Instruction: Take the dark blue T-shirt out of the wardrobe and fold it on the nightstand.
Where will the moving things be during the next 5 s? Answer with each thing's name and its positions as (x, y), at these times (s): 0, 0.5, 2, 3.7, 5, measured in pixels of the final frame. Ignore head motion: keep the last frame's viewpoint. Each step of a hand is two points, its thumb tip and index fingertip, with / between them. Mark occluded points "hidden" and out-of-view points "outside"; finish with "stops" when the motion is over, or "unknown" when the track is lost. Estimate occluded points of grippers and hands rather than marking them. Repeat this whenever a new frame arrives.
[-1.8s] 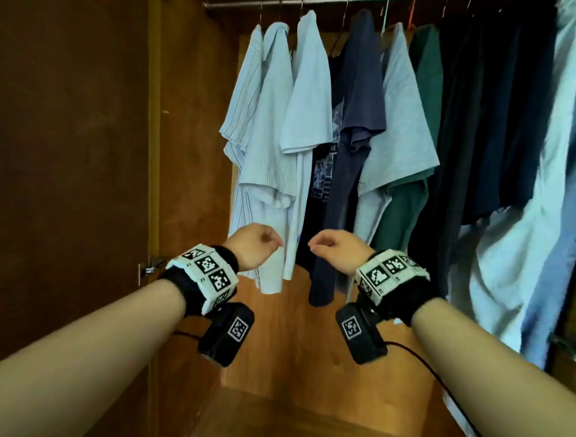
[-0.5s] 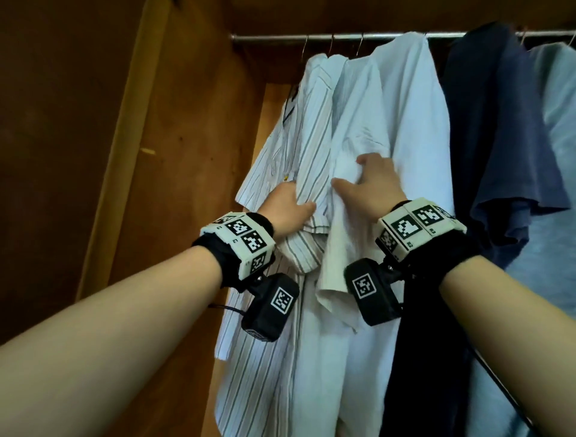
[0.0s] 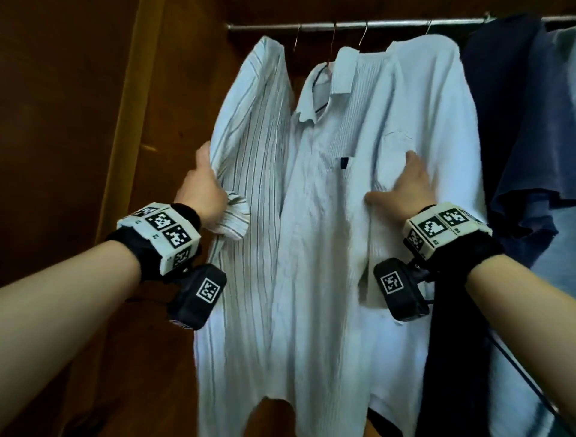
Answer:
dark blue printed T-shirt: (504, 198) (504, 198) (481, 208) (463, 194) hidden
brown hanger: (446, 40) (446, 40) (446, 40) (446, 9) outside
white striped shirt: (248, 216) (267, 204) hidden hidden hidden
white ribbed shirt: (333, 234) (331, 227) (367, 216) (380, 174) hidden
white printed T-shirt: (445, 162) (413, 160) (457, 144) (549, 223) (549, 223)
left hand: (216, 190)/(215, 141) (338, 202)/(312, 169) (389, 166)/(406, 121) (390, 128)/(373, 134) outside
right hand: (368, 195)/(411, 153) (335, 202)/(321, 187) (514, 116)/(538, 77) (480, 4)/(472, 24) unknown

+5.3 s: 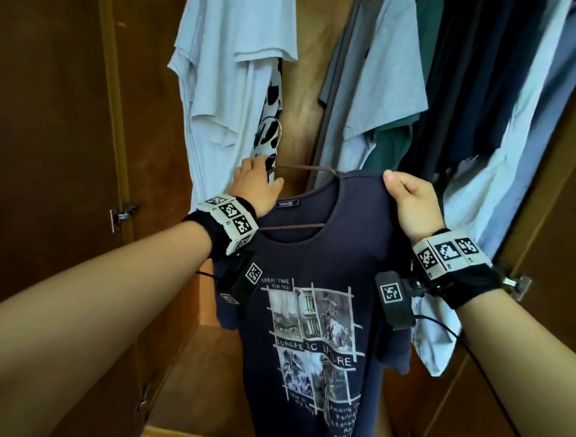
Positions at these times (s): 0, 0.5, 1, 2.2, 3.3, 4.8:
dark blue printed T-shirt: (315, 311) (319, 352) (329, 359) (339, 351) (315, 341) (285, 168)
brown hanger: (306, 185) (333, 224) (355, 229) (395, 187) (334, 143) (352, 3)
left hand: (280, 177)/(265, 158) (332, 207)/(324, 216) (284, 217)/(279, 196) (262, 234)/(280, 234) (315, 183)/(324, 201) (296, 49)/(312, 46)
right hand: (383, 172)/(384, 199) (372, 210)/(367, 198) (361, 200)/(360, 221) (440, 200)/(434, 210) (369, 203)/(343, 211) (357, 3)/(346, 41)

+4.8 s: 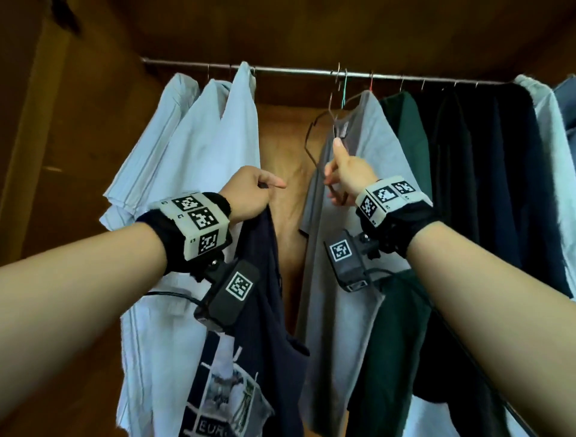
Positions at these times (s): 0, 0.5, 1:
dark blue printed T-shirt: (252, 351) (264, 269) (266, 278)
brown hanger: (328, 135) (313, 117) (306, 122)
left hand: (263, 186)/(284, 182) (270, 173)/(295, 174) (273, 173)/(288, 174)
right hand: (333, 138)/(327, 175) (315, 95)/(306, 127) (311, 101)/(299, 129)

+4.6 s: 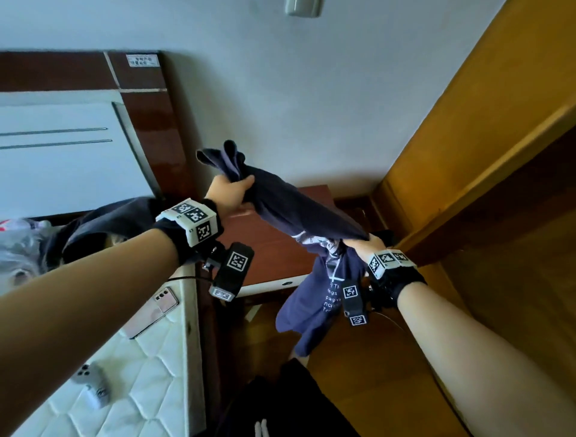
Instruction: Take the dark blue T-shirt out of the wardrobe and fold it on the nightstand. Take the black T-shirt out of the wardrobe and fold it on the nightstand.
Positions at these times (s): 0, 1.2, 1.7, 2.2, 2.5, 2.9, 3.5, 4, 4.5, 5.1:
dark blue printed T-shirt: (311, 230) (281, 219) (288, 223) (288, 223) (288, 223) hidden hidden hidden hidden hidden
left hand: (257, 177)/(255, 182) (239, 209)/(233, 211) (250, 211)/(249, 215) (346, 260)/(342, 264) (493, 331)/(485, 326) outside unknown
right hand: (337, 240)/(347, 238) (313, 208)/(312, 205) (321, 215)/(320, 216) (387, 291)/(384, 290) (527, 366)/(513, 367) outside unknown

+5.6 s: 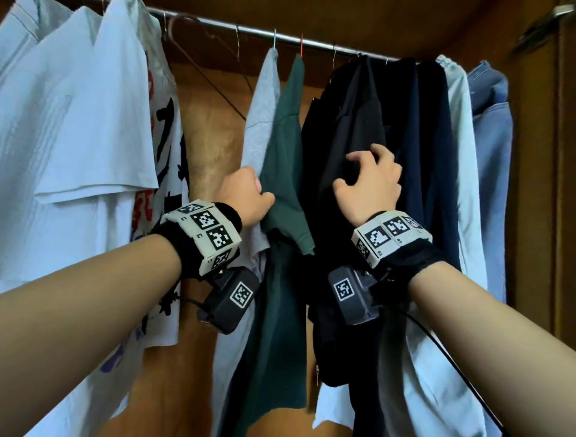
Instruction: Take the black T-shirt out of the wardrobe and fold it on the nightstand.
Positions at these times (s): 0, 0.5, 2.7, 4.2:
black T-shirt: (347, 216) (359, 234) (343, 196) outside
blue hanger: hidden hidden (327, 51) outside
grey T-shirt: (250, 216) (237, 192) (239, 140) hidden
green T-shirt: (284, 234) (274, 236) (285, 175) hidden
left hand: (265, 191)/(257, 191) (236, 204)/(243, 162) (281, 140)/(285, 75) outside/(216, 425)
right hand: (340, 178)/(347, 155) (354, 196)/(369, 178) (346, 59)/(345, 75) outside

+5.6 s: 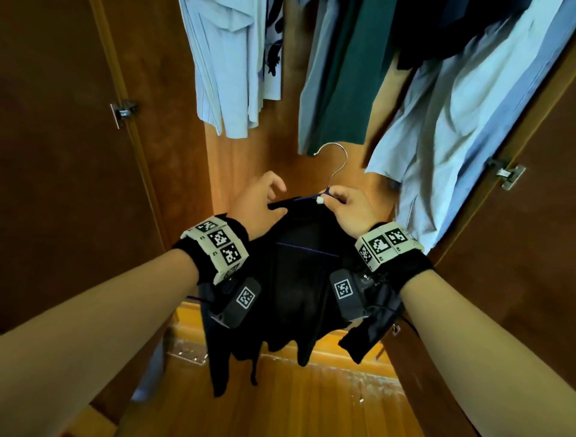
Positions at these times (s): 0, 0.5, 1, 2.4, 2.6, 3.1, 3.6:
black T-shirt: (292, 279) (326, 272) (323, 277) (283, 282) (296, 266) (343, 218) (344, 112)
blue hanger: (315, 212) (342, 199) (358, 225) (324, 117) (346, 99) outside outside
left hand: (285, 206)/(282, 190) (301, 207)/(265, 199) (271, 189)/(270, 193) (306, 135)/(318, 152) (320, 117)/(333, 134) (379, 83)/(391, 63) outside
right hand: (320, 195)/(317, 201) (341, 175)/(341, 192) (394, 188)/(391, 205) (368, 183)/(349, 195) (401, 169)/(361, 185) (536, 44)/(482, 64) outside

